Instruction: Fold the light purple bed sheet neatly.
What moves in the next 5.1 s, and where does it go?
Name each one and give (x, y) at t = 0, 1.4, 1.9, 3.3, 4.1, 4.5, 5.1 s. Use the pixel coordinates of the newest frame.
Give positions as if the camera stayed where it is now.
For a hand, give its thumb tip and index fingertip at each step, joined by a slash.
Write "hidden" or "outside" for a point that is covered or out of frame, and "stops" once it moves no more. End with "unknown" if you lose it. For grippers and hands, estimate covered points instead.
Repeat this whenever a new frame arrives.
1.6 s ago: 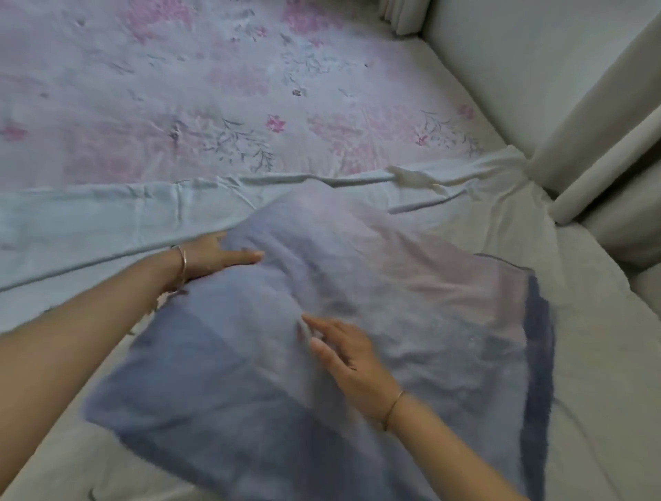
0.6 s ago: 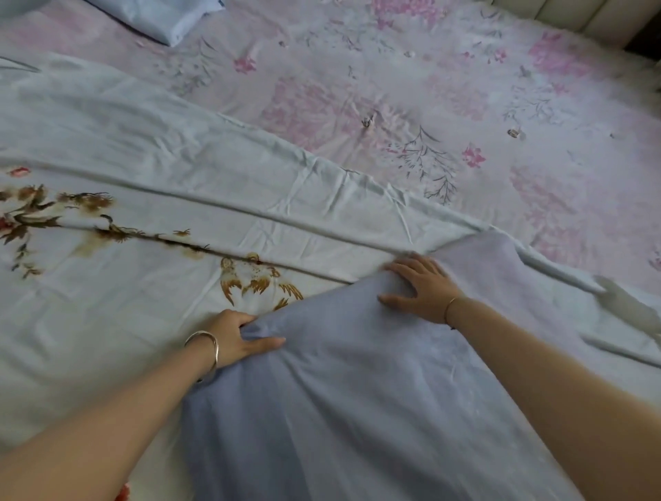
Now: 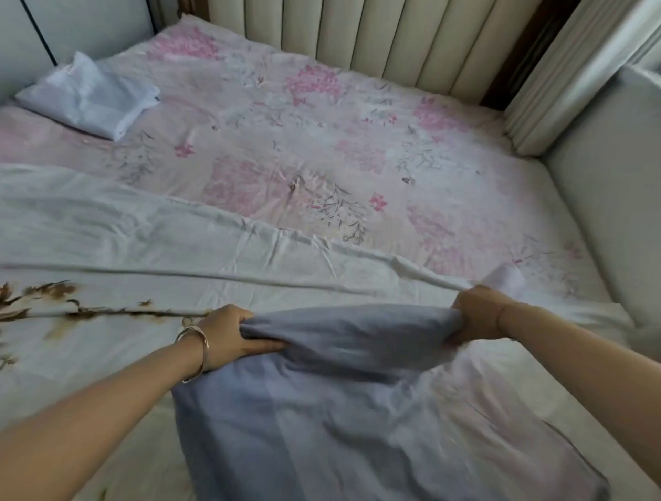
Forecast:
light purple bed sheet: (377, 408) outside hidden (313, 431) (443, 259) hidden (311, 484)

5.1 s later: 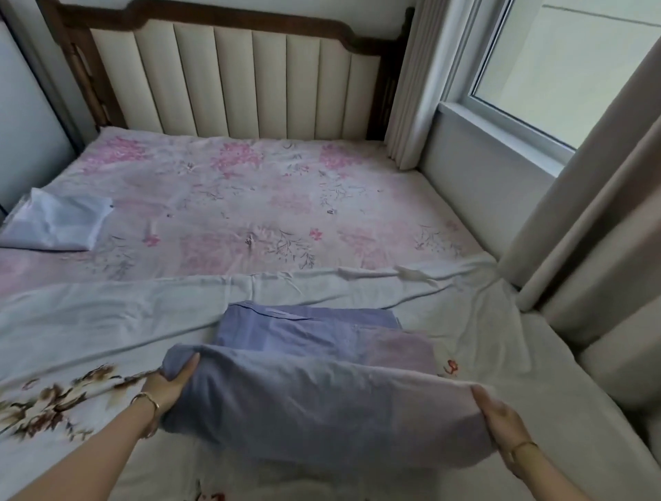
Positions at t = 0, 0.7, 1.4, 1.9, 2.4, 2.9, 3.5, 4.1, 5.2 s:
light purple bed sheet: (325, 387) (322, 359) (318, 356) (318, 362) (314, 363) (318, 363) (280, 351) (259, 353) (319, 335)
left hand: (198, 357)/(182, 379) (242, 334)/(229, 348) (305, 321)/(297, 308) (304, 352)/(300, 344) (320, 364)/(309, 358) (360, 372)/(350, 353) (225, 359)/(220, 344) (203, 347)/(223, 348) (252, 325)/(265, 319)
right hand: (470, 381)/(465, 395) (409, 342)/(423, 346) (311, 317)/(313, 305) (315, 359)/(314, 351) (400, 369)/(428, 364) (407, 362)/(406, 368) (300, 320)/(302, 317) (223, 350)/(231, 326) (312, 308)/(321, 313)

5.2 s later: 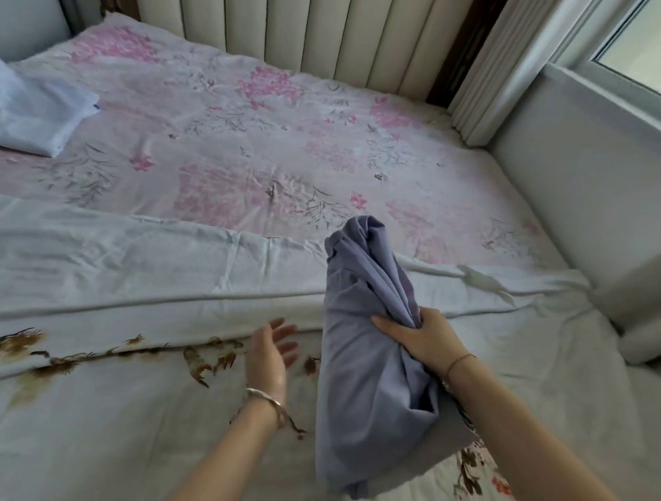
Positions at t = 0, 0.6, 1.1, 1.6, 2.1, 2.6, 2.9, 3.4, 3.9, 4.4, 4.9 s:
light purple bed sheet: (382, 367) (386, 412) (370, 422) (388, 440) hidden hidden hidden hidden hidden hidden hidden
left hand: (268, 321)/(290, 316) (367, 396)/(341, 362) (350, 356)/(318, 323) (357, 403)/(306, 405) unknown
right hand: (375, 318)/(390, 330) (421, 399)/(415, 367) (404, 354)/(423, 334) (434, 399)/(429, 413) unknown

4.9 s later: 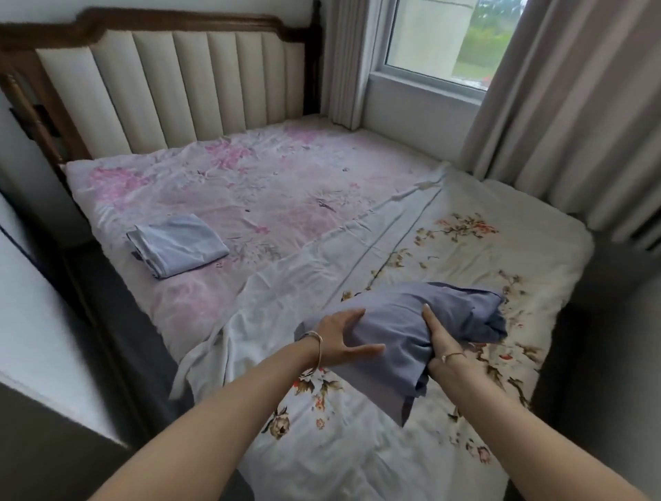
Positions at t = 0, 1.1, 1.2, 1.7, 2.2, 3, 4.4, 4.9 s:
light purple bed sheet: (403, 336) (341, 329) (339, 329) (346, 301) (389, 202) (362, 299) (365, 335) (323, 259)
left hand: (383, 348)/(365, 308) (325, 349)/(334, 342) (333, 321)/(329, 329) (348, 263)/(347, 261) (398, 145)/(397, 144) (332, 263)/(336, 269) (354, 296)/(341, 305) (295, 233)/(291, 246)
right hand: (419, 298)/(441, 334) (337, 342)/(342, 341) (336, 341)/(352, 329) (356, 278)/(371, 285) (425, 177)/(436, 171) (354, 292)/(371, 292) (400, 336)/(408, 363) (358, 254)/(362, 259)

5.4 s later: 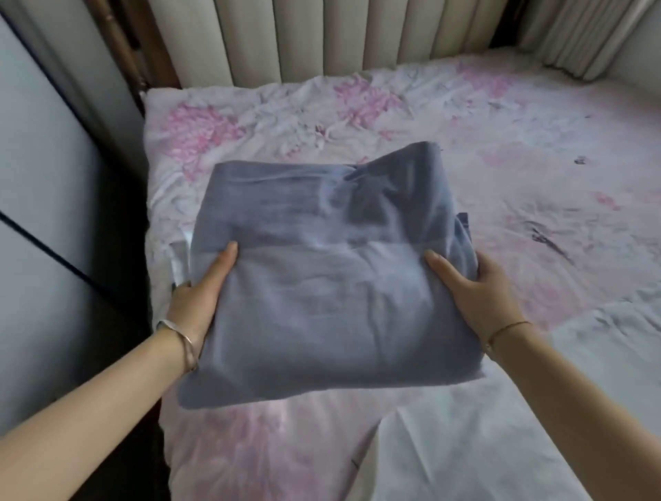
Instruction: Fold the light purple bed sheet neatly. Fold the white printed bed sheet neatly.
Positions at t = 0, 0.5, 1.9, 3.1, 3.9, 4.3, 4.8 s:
light purple bed sheet: (333, 281) (241, 288) (241, 288) hidden hidden hidden hidden
left hand: (239, 243)/(237, 263) (198, 256)/(170, 223) outside unknown
right hand: (428, 253)/(439, 256) (263, 234)/(275, 204) outside unknown

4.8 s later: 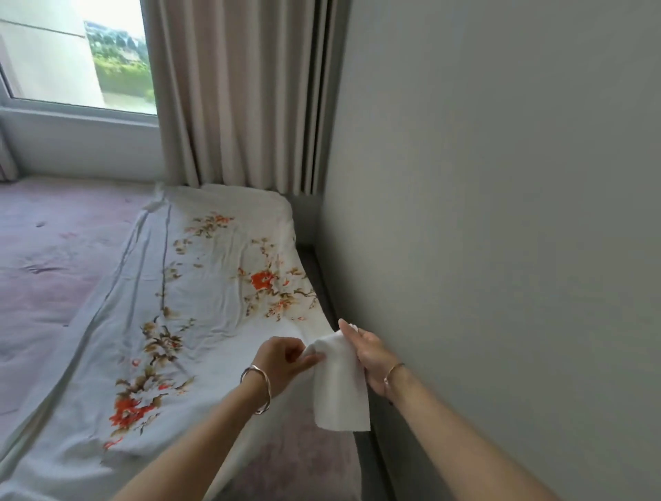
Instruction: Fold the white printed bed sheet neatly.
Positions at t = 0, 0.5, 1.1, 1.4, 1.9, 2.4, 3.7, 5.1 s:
white floral printed bed sheet: (191, 331) (238, 271) (274, 224) (263, 214) (251, 206) (266, 175) (259, 188) (258, 208)
left hand: (322, 352)/(299, 368) (327, 232)/(321, 247) (319, 193)/(320, 202) (310, 190)/(317, 191) (296, 175)/(290, 186) (273, 136)/(272, 141) (279, 180)/(279, 181) (270, 191)/(263, 190)
right hand: (336, 320)/(330, 334) (356, 238)/(356, 218) (343, 178)/(338, 173) (324, 151)/(327, 154) (301, 143)/(304, 144) (297, 138)/(295, 141) (297, 183)/(297, 184) (293, 202)/(295, 204)

